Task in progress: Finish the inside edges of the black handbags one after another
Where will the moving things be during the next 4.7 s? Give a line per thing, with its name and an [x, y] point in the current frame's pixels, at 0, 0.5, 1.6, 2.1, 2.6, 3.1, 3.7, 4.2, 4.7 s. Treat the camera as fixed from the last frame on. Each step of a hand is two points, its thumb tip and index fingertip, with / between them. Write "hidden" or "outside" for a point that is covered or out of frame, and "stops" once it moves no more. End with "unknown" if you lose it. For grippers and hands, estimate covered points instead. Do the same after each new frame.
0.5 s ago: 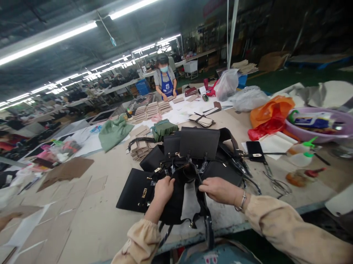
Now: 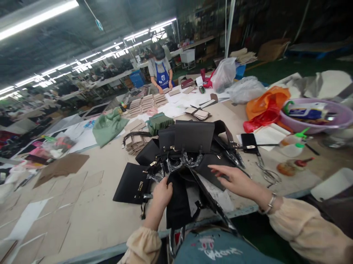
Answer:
left hand: [170, 183]/[170, 181] [176, 174]/[177, 169] [175, 174]/[177, 169] [176, 173]/[179, 168] stops
right hand: [220, 179]/[208, 172] [185, 178]/[181, 170] [181, 175]/[184, 178] [182, 169]/[184, 171] stops

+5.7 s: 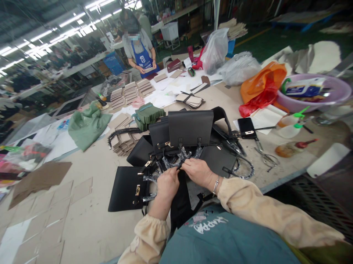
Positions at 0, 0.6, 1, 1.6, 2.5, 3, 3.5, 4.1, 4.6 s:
black handbag with loose lining: [186, 194] [185, 192] [186, 193] [194, 191] [173, 204] [185, 181] [200, 189] stops
left hand: [177, 171]/[177, 168] [176, 171]/[175, 164] [176, 170]/[176, 171] [179, 167]/[175, 171] [151, 197]/[150, 209] unknown
right hand: [183, 169]/[185, 170] [184, 168]/[185, 169] [184, 173]/[183, 168] [223, 203]/[219, 182] [190, 180]/[191, 178] [190, 165]/[187, 162] [208, 176]/[204, 173] [212, 176]/[206, 174] [208, 176]/[204, 172]

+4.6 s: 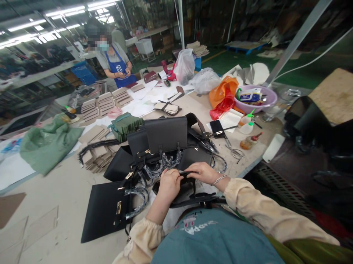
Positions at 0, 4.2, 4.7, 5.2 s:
black handbag with loose lining: [182, 190] [182, 180] [188, 196] [195, 216]

